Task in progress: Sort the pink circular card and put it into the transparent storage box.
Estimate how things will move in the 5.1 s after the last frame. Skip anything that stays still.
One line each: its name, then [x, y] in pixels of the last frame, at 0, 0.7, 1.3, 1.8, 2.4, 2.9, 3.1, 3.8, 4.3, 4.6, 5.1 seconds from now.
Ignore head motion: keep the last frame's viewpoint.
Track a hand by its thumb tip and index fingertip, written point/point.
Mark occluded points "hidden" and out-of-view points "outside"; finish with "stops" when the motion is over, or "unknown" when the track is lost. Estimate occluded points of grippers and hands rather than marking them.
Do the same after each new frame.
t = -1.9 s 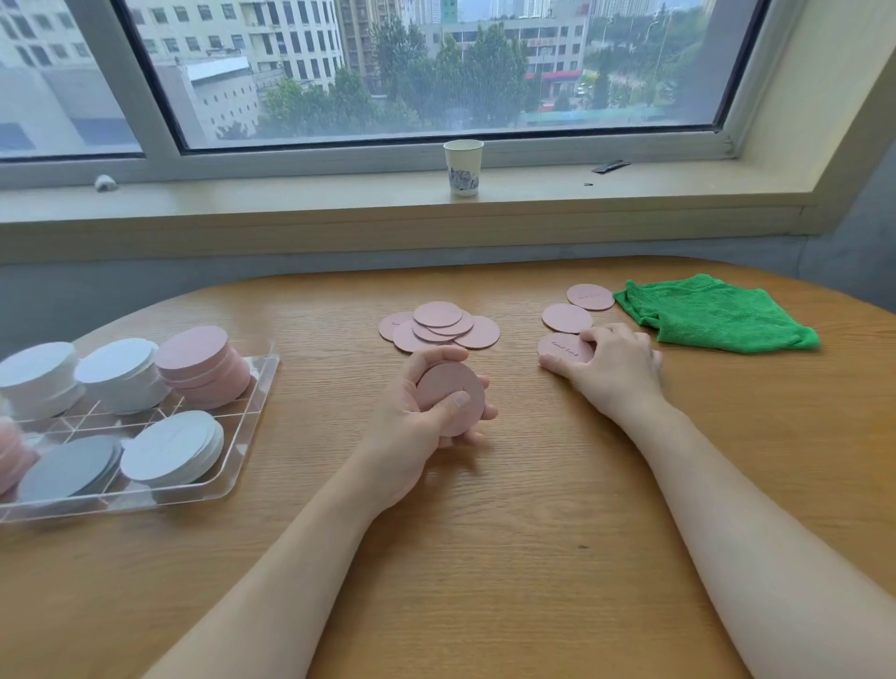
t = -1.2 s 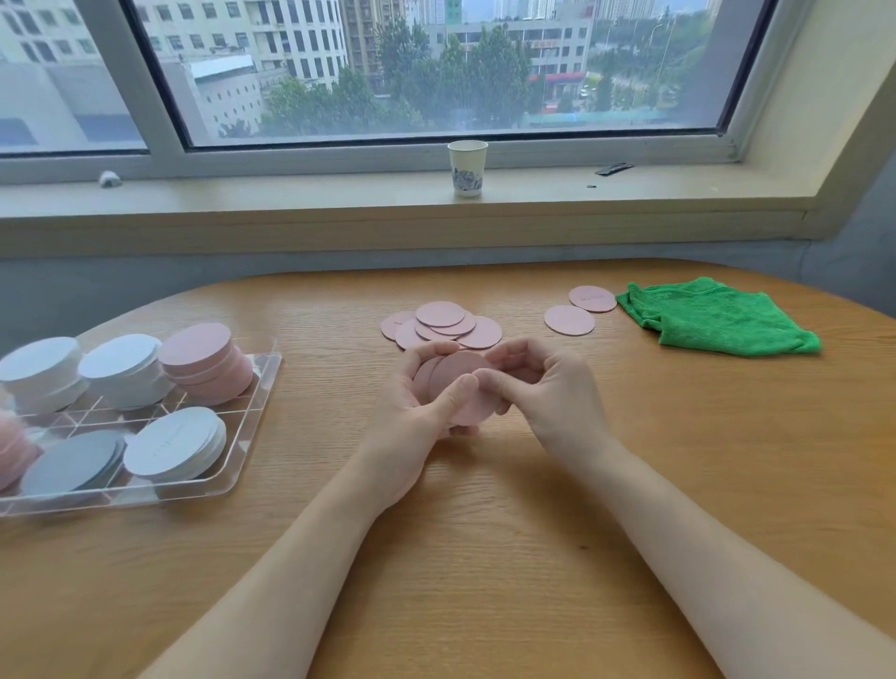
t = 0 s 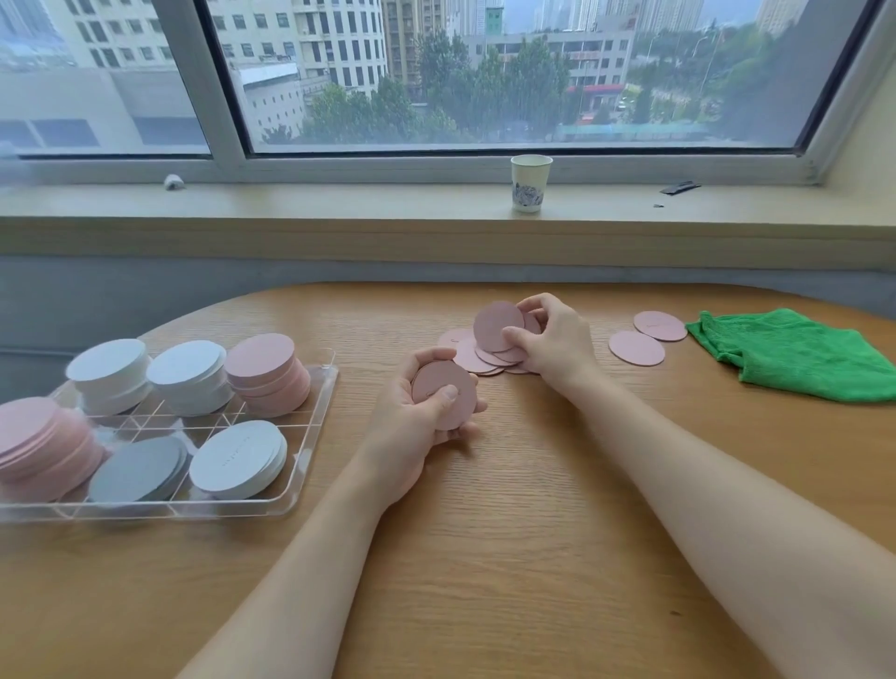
stack of pink round cards: [444, 393] [462, 392] [473, 396] [438, 386] [438, 385] [443, 386] [434, 384] [430, 384] [442, 389] stops
pink round card: [498, 326] [483, 395] hidden hidden hidden hidden hidden hidden hidden hidden hidden
pink round card: hidden hidden hidden [500, 346] [511, 332] hidden hidden hidden hidden hidden hidden
pink round card: hidden hidden hidden [476, 353] [476, 353] [476, 353] [476, 353] [507, 338] [447, 390] hidden hidden
left hand: [455, 392]/[458, 356] [466, 367]/[476, 358] [490, 390]/[486, 358] [458, 385]/[448, 348] [431, 342]/[438, 348] [459, 377]/[452, 350] [448, 376]/[442, 348] [444, 372]/[435, 345] [452, 367]/[452, 352] [456, 377]/[450, 350] [463, 382]/[457, 352]
right hand: [502, 332]/[517, 313] [484, 383]/[506, 367] [509, 359]/[490, 336] [491, 351]/[516, 334] [534, 325]/[539, 326] [484, 362]/[488, 367] [485, 347]/[496, 333] [516, 331]/[533, 320] [466, 381]/[476, 370] [512, 350]/[513, 341] [515, 371]/[548, 344]

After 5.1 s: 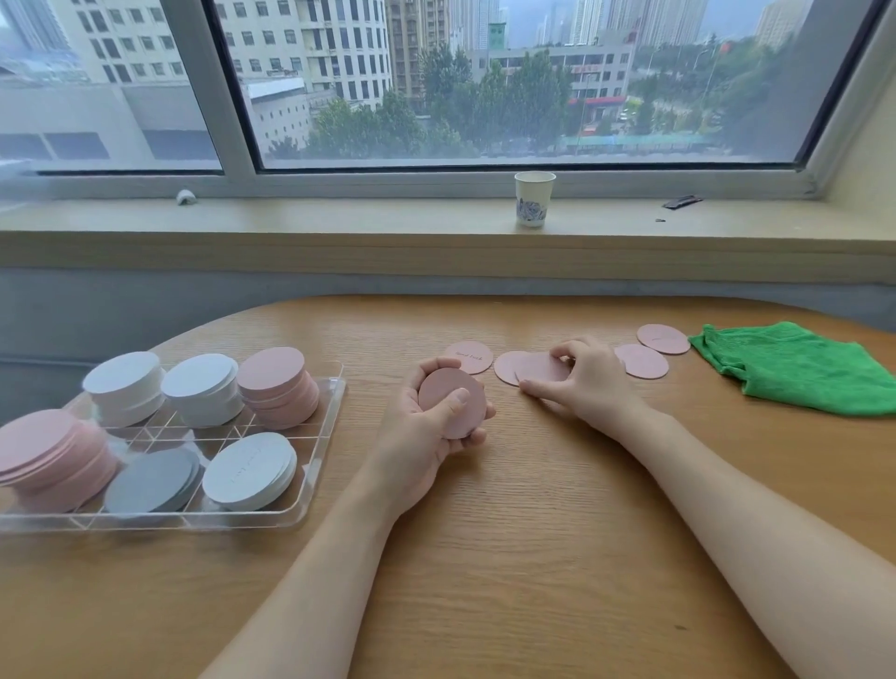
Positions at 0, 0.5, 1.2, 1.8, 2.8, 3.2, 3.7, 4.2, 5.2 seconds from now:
stack of pink round cards: [452, 402] [454, 403] [447, 401] [453, 403] [424, 396] [427, 397] [478, 414] [531, 424] [589, 409]
pink round card: [542, 370] [520, 366] [504, 383] hidden hidden hidden hidden hidden hidden
pink round card: [514, 368] [514, 368] [500, 384] hidden hidden hidden hidden hidden hidden
pink round card: [468, 357] [468, 357] [468, 357] [468, 357] [467, 356] [490, 367] [483, 414] hidden hidden
pink round card: [641, 361] [641, 361] [641, 361] [641, 361] [641, 361] [641, 361] [641, 361] [644, 359] [666, 334]
left hand: [470, 395]/[463, 366] [472, 394]/[465, 366] [450, 370]/[457, 365] [468, 389]/[459, 365] [451, 383]/[431, 361] [451, 378]/[432, 361] [514, 397]/[494, 378] [551, 415]/[542, 391] [611, 404]/[601, 381]
right hand: [520, 383]/[552, 357] [499, 383]/[517, 349] [521, 375]/[525, 353] [492, 368]/[499, 358] [454, 365]/[477, 339] [505, 360]/[512, 351] [498, 402]/[510, 398] [627, 374]/[636, 368] [673, 338]/[682, 328]

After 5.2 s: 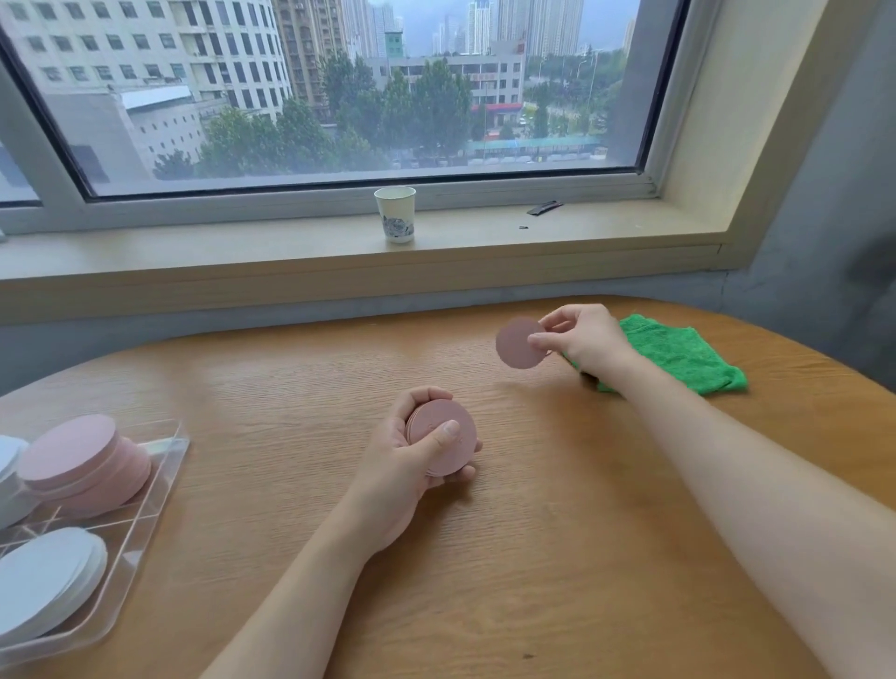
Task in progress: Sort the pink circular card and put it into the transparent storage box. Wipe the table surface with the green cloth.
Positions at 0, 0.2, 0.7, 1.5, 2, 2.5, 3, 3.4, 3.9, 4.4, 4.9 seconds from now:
stack of pink round cards: [441, 435] [440, 438] [441, 438] [416, 478] [200, 612] outside outside outside [35, 437] stops
pink round card: [522, 343] [530, 335] [525, 344] [428, 478] hidden hidden hidden hidden hidden hidden hidden
pink round card: [527, 345] [527, 345] [525, 349] [430, 474] hidden hidden hidden hidden hidden hidden hidden
left hand: [461, 428]/[453, 403] [460, 430]/[452, 404] [463, 430]/[454, 403] [386, 430]/[418, 433] [225, 609]/[232, 518] outside outside outside outside outside [274, 521]/[271, 487]
right hand: [530, 346]/[538, 334] [536, 335]/[545, 325] [514, 350]/[529, 324] [439, 456]/[449, 440] [216, 586]/[221, 551] outside outside/[3, 447] [12, 417]/[60, 409] [40, 421]/[91, 417] [58, 409]/[118, 427] [377, 490]/[398, 491]

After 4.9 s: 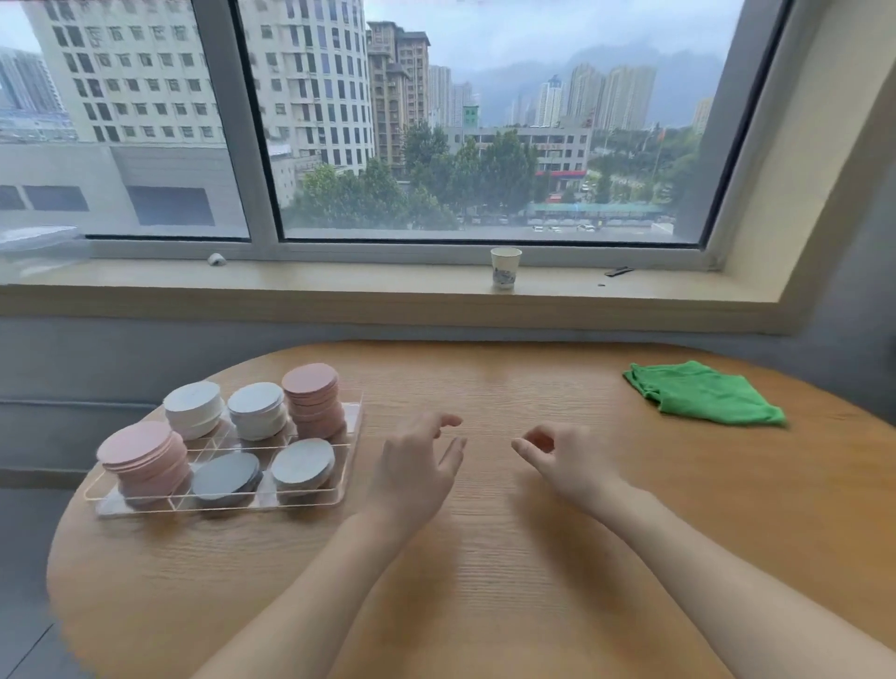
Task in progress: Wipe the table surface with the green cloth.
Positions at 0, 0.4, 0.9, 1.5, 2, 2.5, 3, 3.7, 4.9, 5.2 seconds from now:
green cloth: [703, 393] [703, 393] [669, 397] [655, 423] [689, 483] [671, 458] [684, 450] [740, 415] [869, 534] [851, 542]
left hand: [461, 441]/[460, 421] [620, 426]/[616, 412] [693, 408]/[681, 387] [690, 429]/[680, 425] [757, 470]/[747, 486] [748, 447]/[742, 465] [793, 431]/[780, 450] [831, 385]/[828, 397] outside outside
right hand: [514, 441]/[523, 448] [679, 428]/[685, 430] [719, 412]/[720, 402] [740, 430]/[733, 422] [869, 496]/[856, 488] outside outside outside outside outside

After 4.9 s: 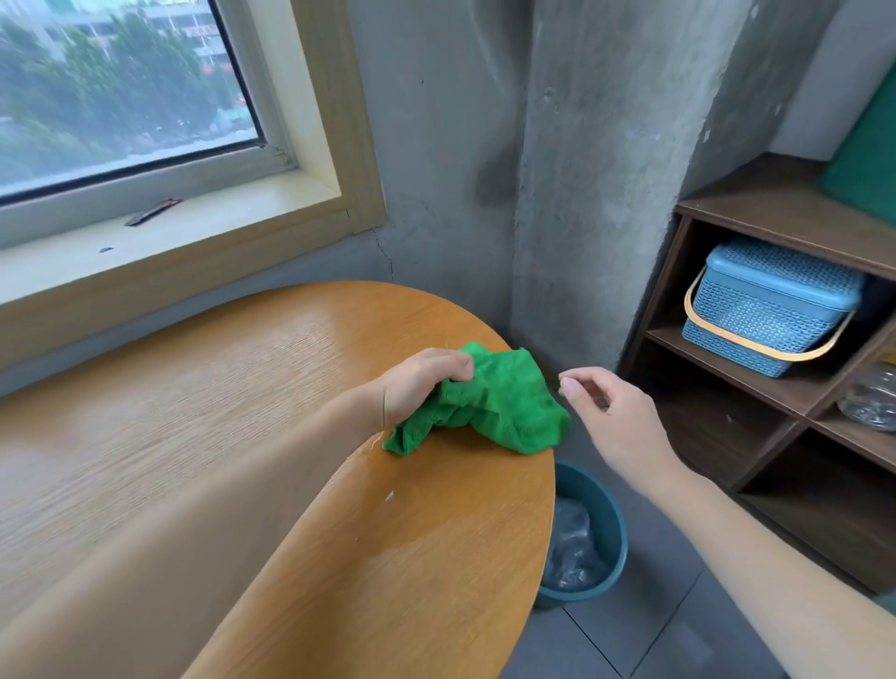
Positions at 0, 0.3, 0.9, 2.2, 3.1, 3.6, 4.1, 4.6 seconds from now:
green cloth: [483, 400] [466, 425] [457, 443] [397, 416] [421, 350] [338, 439] [381, 573] [453, 466]
left hand: [474, 374]/[454, 380] [440, 391]/[434, 408] [298, 453]/[300, 448] [277, 446]/[284, 455] [277, 449]/[290, 455] [201, 444]/[246, 456] [175, 460]/[226, 482] [177, 475]/[228, 496]
right hand: [566, 383]/[558, 383] [518, 371]/[510, 367] [405, 472]/[410, 395] [317, 424]/[364, 367] [379, 348]/[403, 298] [283, 462]/[283, 417] [346, 621]/[320, 542] [416, 473]/[423, 420]

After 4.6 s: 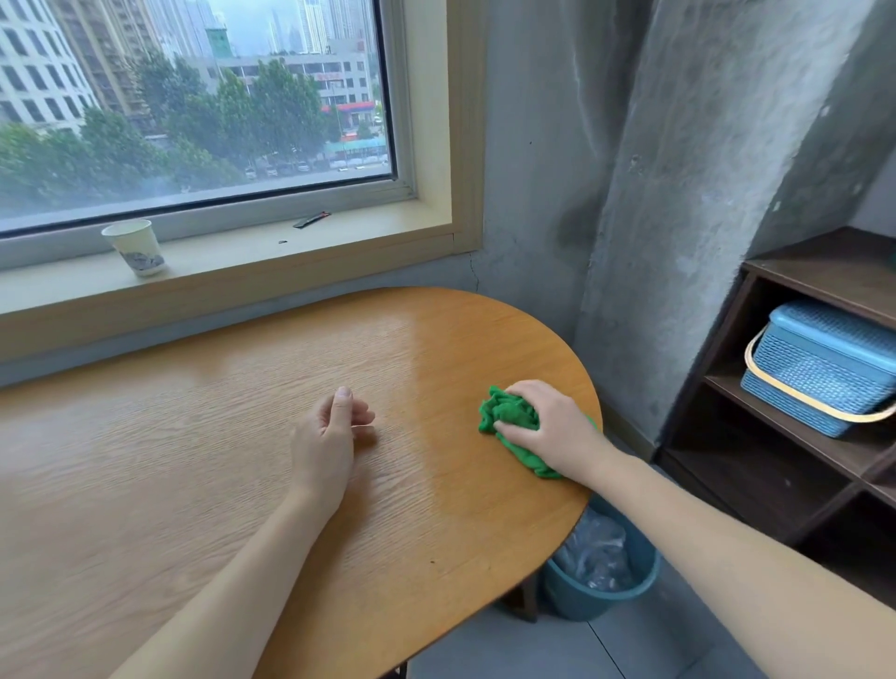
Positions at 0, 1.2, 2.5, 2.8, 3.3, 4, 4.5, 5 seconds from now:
green cloth: [524, 427] [580, 347] [398, 468] [404, 377] [529, 337] [458, 425] [446, 463] [521, 400]
left hand: [342, 388]/[366, 412] [341, 388]/[368, 410] [322, 390]/[350, 406] [313, 391]/[344, 406] [321, 387]/[352, 405] [317, 386]/[348, 404] [315, 389]/[346, 407] [343, 412]/[353, 423]
right hand: [496, 425]/[504, 391] [560, 317]/[568, 319] [380, 480]/[375, 442] [385, 380]/[391, 359] [517, 330]/[527, 320] [436, 428]/[443, 403] [431, 475]/[432, 439] [503, 396]/[517, 377]

